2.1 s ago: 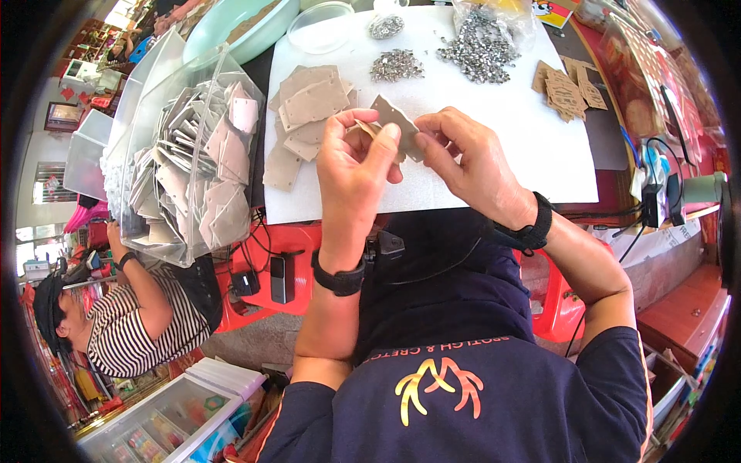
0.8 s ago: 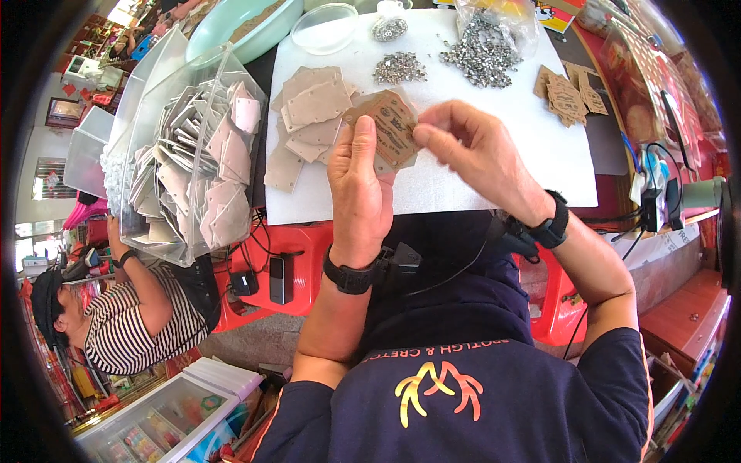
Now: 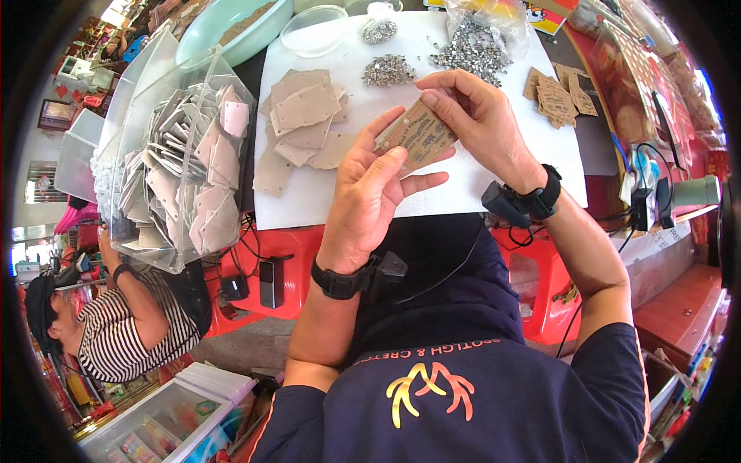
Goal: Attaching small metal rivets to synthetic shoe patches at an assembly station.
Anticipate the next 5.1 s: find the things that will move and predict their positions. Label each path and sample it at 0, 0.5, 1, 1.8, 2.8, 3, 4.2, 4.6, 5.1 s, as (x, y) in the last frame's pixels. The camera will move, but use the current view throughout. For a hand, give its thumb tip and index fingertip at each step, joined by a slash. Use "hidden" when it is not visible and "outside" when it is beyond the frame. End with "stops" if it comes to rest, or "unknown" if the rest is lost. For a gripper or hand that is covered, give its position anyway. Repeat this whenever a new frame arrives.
left hand: (404, 148)/(415, 110) (387, 141)/(402, 118) (374, 135)/(391, 119) (384, 129)/(396, 116) (398, 136)/(398, 121) (397, 134)/(400, 122) (389, 125)/(415, 118) (385, 124)/(410, 119) (401, 128)/(418, 119)
right hand: (428, 101)/(421, 90) (430, 109)/(424, 91) (427, 107)/(422, 91) (430, 120)/(431, 129) (451, 99)/(435, 105) (455, 113)/(442, 116) (470, 117)/(450, 96) (472, 115)/(455, 94) (462, 118)/(451, 96)

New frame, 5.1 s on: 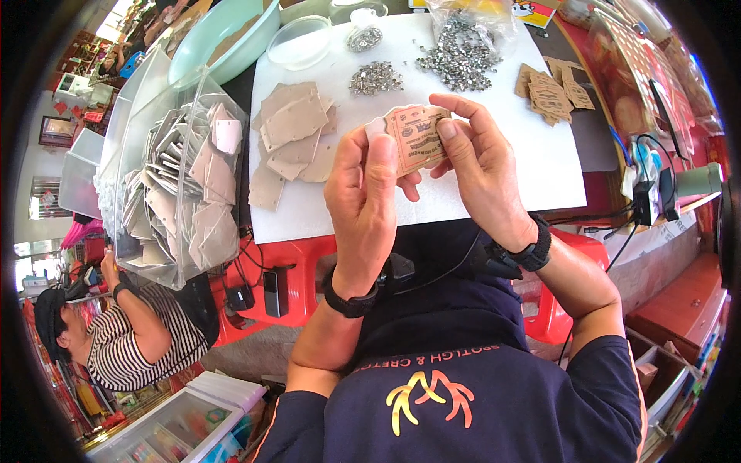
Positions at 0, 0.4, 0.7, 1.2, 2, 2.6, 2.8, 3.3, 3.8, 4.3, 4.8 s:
brown printed patch with grey backing: (410, 137) (404, 139) (403, 140) (405, 135) (410, 127) (420, 129) (419, 127) (412, 135) (404, 162) (404, 161) (405, 154)
left hand: (380, 140)/(399, 128) (390, 140)/(395, 122) (388, 139)/(394, 123) (389, 130)/(395, 118) (393, 116)/(403, 112) (400, 123)/(408, 111) (398, 123)/(408, 111) (393, 130)/(403, 121) (384, 161)/(394, 152) (388, 157)/(398, 149) (388, 151)/(399, 143)
right hand: (446, 123)/(435, 101) (441, 128)/(431, 105) (443, 131)/(434, 106) (441, 133)/(434, 107) (452, 117)/(435, 110) (456, 121)/(441, 136) (453, 120)/(441, 135) (444, 130)/(444, 141) (429, 116)/(436, 130) (408, 88)/(415, 85) (441, 108)/(446, 105)

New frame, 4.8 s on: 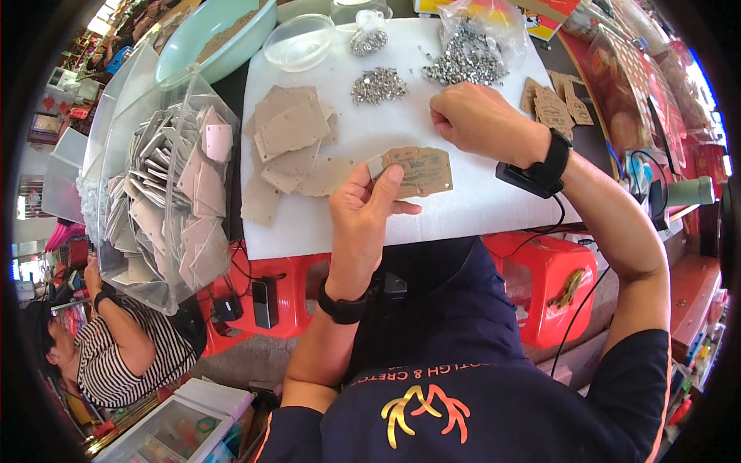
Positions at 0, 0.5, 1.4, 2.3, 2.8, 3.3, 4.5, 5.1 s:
brown printed patch with grey backing: (412, 171) (432, 168) (479, 198) (472, 195) (449, 173) (445, 180) (437, 176) (438, 186)
left hand: (396, 168)/(406, 159) (418, 162)/(426, 154) (472, 189)/(469, 187) (463, 184)/(464, 180) (446, 164)/(442, 154) (438, 161)/(434, 150) (417, 156)/(419, 153) (424, 171)/(426, 164)
right hand: (446, 121)/(451, 118) (442, 124)/(447, 121) (470, 168)/(475, 168) (479, 174)/(467, 172) (458, 160)/(453, 155) (453, 153)/(450, 157) (449, 137)/(464, 146) (423, 63)/(426, 62)

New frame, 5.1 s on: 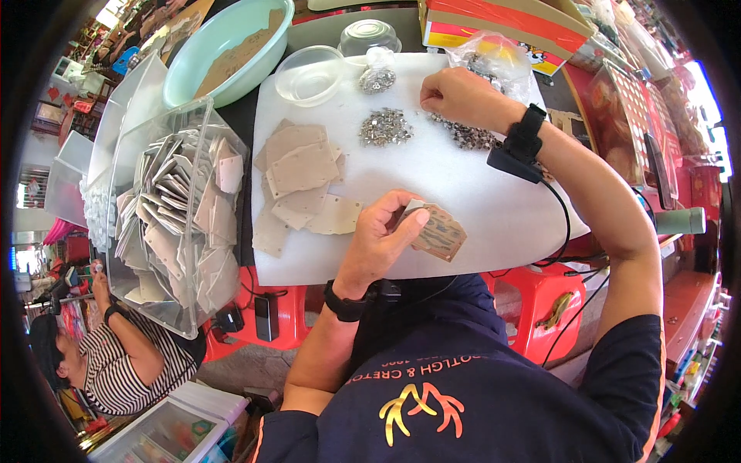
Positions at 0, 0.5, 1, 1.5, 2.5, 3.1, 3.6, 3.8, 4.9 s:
left hand: (423, 216)/(426, 208) (423, 213)/(427, 209) (423, 211)/(425, 206) (421, 210)/(425, 204) (417, 211)/(419, 203) (418, 206)/(419, 200) (427, 206)/(427, 200) (431, 204)/(431, 196) (413, 200)/(412, 193)
right hand: (428, 102)/(431, 100) (422, 109)/(428, 105) (439, 151)/(447, 149) (461, 121)/(457, 117) (462, 146)/(468, 143) (481, 168)/(472, 163) (473, 170)/(475, 166) (474, 172)/(476, 167) (474, 181)/(477, 174)

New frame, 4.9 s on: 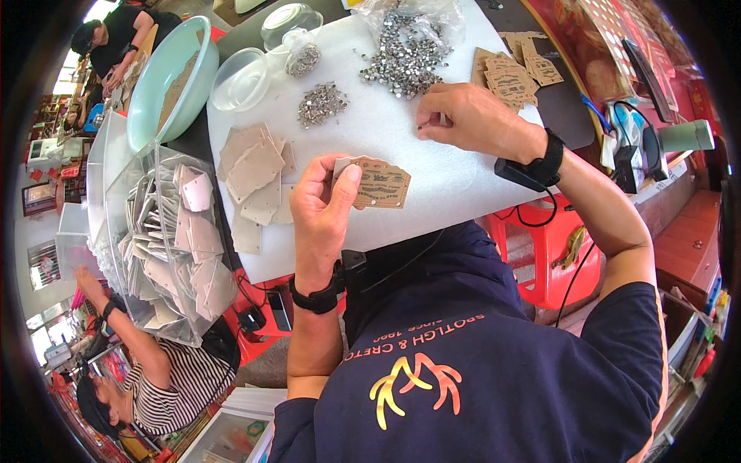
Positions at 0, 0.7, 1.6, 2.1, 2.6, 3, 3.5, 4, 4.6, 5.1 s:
brown printed patch with grey backing: (375, 183) (378, 171) (378, 164) (377, 169) (376, 171) (379, 171) (381, 170) (383, 172) (381, 172) (387, 176)
small silver rivet cap: (419, 127) hidden (383, 142) (381, 148) hidden hidden hidden hidden hidden hidden
left hand: (354, 169)/(354, 161) (364, 156)/(364, 151) (377, 155)/(374, 149) (376, 161)/(373, 156) (375, 164)/(372, 158) (378, 165)/(376, 159) (377, 163)/(373, 155) (381, 162)/(380, 159) (379, 164)/(376, 158) (385, 165)/(378, 162)
right hand: (427, 130)/(429, 121) (423, 119)/(429, 114) (395, 148)/(403, 142) (394, 159)/(400, 153) (393, 161)/(398, 149) (397, 164)/(403, 154) (394, 160)/(389, 140) (400, 160)/(400, 150) (395, 158)/(391, 142) (402, 164)/(403, 148)

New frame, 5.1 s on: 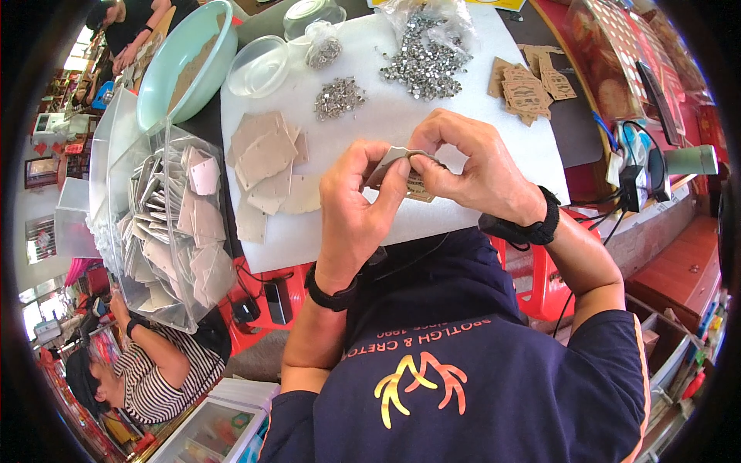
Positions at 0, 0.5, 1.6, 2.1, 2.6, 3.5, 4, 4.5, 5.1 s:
brown printed patch with grey backing: (403, 174) (422, 182) (348, 177) (351, 191) (348, 185) (371, 166) (375, 169) (374, 168) (371, 159)
small silver rivet cap: hidden hidden (326, 151) (343, 164) (335, 159) (363, 137) (374, 142) stops
left hand: (402, 163)/(395, 160) (411, 168)/(407, 165) (339, 177)/(346, 157) (354, 188)/(363, 174) (349, 181)/(358, 166) (375, 165)/(385, 147) (382, 172)/(389, 150) (385, 168)/(387, 147) (381, 162)/(385, 142)
right hand: (419, 163)/(421, 148) (428, 167)/(428, 161) (381, 156)/(383, 167) (356, 113)/(362, 108) (384, 114)/(392, 110) (400, 149)/(397, 157) (409, 152)/(405, 160) (417, 159)/(405, 164) (406, 157)/(399, 154)

